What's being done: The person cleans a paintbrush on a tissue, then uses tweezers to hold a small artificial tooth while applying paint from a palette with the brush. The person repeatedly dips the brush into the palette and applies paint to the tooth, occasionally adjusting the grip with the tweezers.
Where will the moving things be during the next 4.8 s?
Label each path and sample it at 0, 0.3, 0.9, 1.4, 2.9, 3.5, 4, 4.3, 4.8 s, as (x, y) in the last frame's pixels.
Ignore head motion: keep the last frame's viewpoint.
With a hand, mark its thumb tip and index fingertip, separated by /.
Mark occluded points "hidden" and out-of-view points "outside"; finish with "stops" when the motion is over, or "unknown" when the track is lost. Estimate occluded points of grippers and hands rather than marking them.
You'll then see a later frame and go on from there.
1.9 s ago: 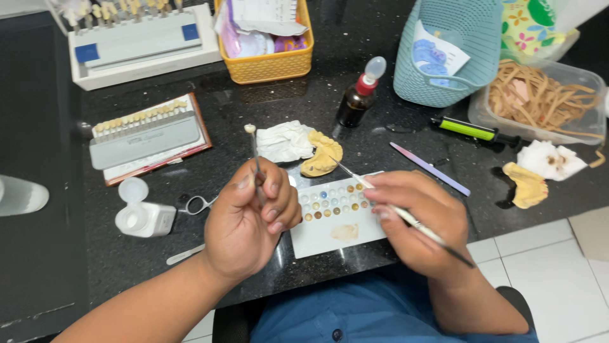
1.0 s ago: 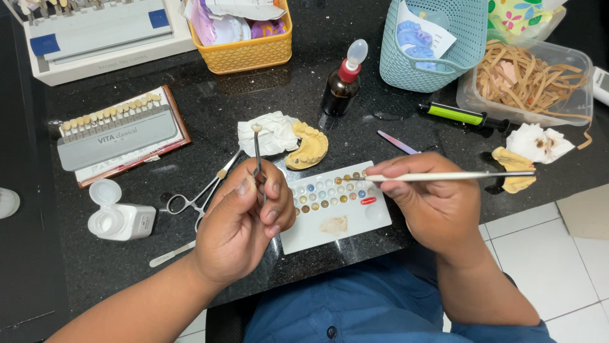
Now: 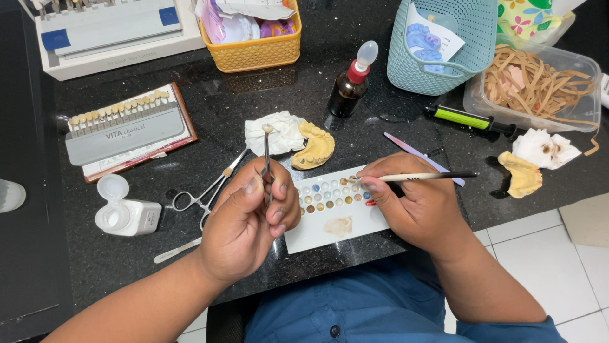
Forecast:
white-handled fine paintbrush: (414, 177) (412, 180) (419, 172) (466, 138) (422, 200) (414, 214) (413, 225) (411, 226) (418, 232)
cross-locking metal tweezers: (267, 174) (267, 175) (268, 175) (276, 175) (312, 208) stops
small artificial tooth: (267, 128) (268, 128) (267, 128) (276, 129) (304, 162) (309, 167) stops
left hand: (252, 178)/(275, 198) (252, 177)/(275, 197) (253, 177)/(274, 197) (263, 179)/(284, 198) (297, 209)/(325, 224) (297, 211)/(328, 225) (300, 211)/(331, 223) stops
right hand: (370, 182)/(370, 177) (368, 183)/(370, 178) (372, 178)/(372, 176) (443, 142)/(435, 138) (354, 201)/(366, 181) (348, 205)/(356, 188) (347, 203)/(347, 193) (347, 206)/(348, 192) (358, 212)/(341, 190)

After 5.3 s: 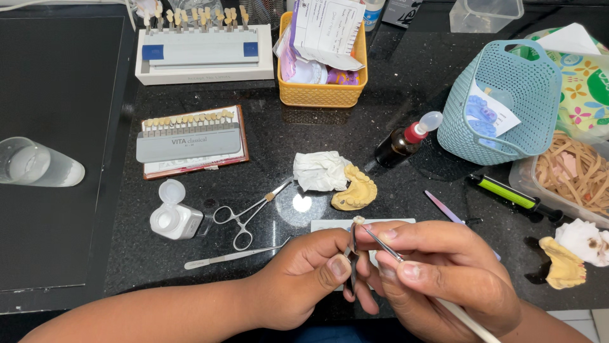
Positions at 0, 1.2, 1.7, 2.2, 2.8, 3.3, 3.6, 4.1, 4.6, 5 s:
cross-locking metal tweezers: (352, 258) (352, 260) (348, 266) (348, 276) stops
small artificial tooth: (359, 220) (356, 220) (349, 216) (347, 230) stops
left hand: (341, 263)/(367, 276) (339, 262)/(365, 279) (333, 266)/(348, 291) (333, 276)/(340, 304) stops
right hand: (387, 265)/(390, 252) (384, 266)/(387, 257) (398, 278)/(376, 248) (410, 276)/(368, 254) (406, 273)/(366, 252) (406, 274)/(371, 252) (405, 277)/(371, 250) (406, 276)/(374, 249) (408, 279)/(378, 249) (411, 279)/(377, 250)

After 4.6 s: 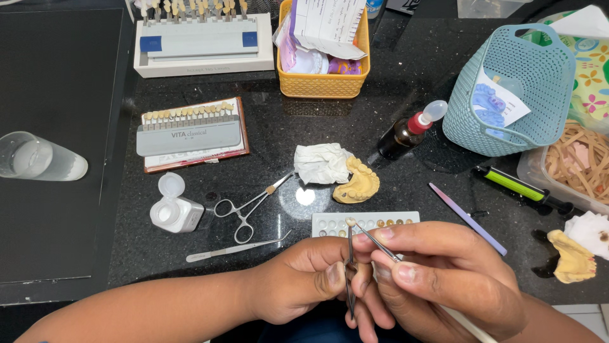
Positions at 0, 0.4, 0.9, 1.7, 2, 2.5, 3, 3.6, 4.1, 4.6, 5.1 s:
right hand: (411, 272)/(380, 242) (413, 272)/(380, 243) (411, 273)/(377, 247) (416, 280)/(389, 248) (417, 279)/(388, 247) (405, 281)/(396, 247) (381, 274)/(400, 255) (423, 278)/(394, 250) (419, 281)/(395, 247) (399, 278)/(401, 249) (402, 268)/(398, 230)

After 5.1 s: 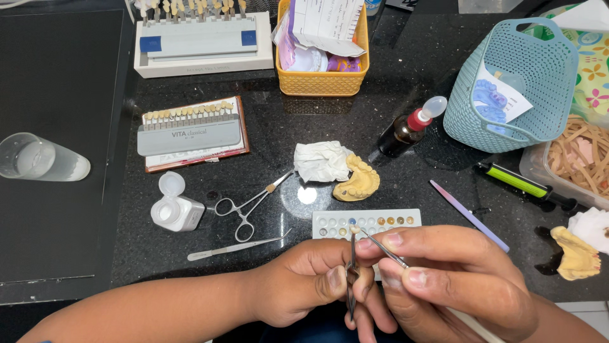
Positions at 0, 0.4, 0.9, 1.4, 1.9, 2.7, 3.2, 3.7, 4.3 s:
cross-locking metal tweezers: (352, 275) (353, 274) (352, 265) (349, 256) stops
left hand: (335, 272)/(345, 302) (336, 272)/(343, 302) (338, 266)/(357, 290) (340, 261)/(367, 273) (341, 261)/(364, 275) (341, 260)/(367, 274) (342, 260)/(368, 275) (342, 262)/(370, 275) (339, 265)/(369, 278)
right hand: (401, 266)/(397, 228) (395, 284)/(410, 264) (394, 283)/(405, 265) (386, 273)/(398, 262) (382, 271)/(399, 260) (381, 270)/(402, 259) stops

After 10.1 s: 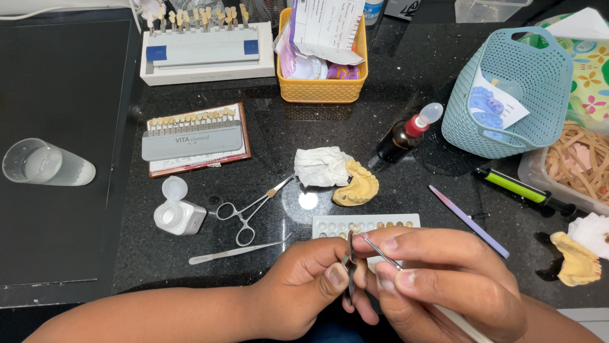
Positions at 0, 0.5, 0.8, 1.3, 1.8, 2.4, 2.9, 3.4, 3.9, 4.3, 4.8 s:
white-handled fine paintbrush: (449, 313) (448, 311) (445, 310) (447, 308) (451, 312) outside outside outside outside outside outside
cross-locking metal tweezers: (349, 265) (349, 263) (348, 262) (349, 262) (348, 264) (338, 277) outside outside outside outside outside
small artificial tooth: (356, 229) (355, 226) (353, 225) (354, 223) (354, 227) (356, 228) outside outside outside outside outside
left hand: (340, 270)/(371, 282) (340, 266)/(368, 283) (339, 265)/(368, 281) (341, 266)/(372, 281) (339, 268)/(368, 281) (322, 287)/(349, 302) outside outside outside outside outside/(249, 334)
right hand: (376, 275)/(401, 268) (375, 275)/(402, 268) (374, 273)/(399, 266) (379, 273)/(405, 263) (378, 275)/(404, 266) (566, 257)/(543, 221) outside outside outside outside outside/(390, 342)

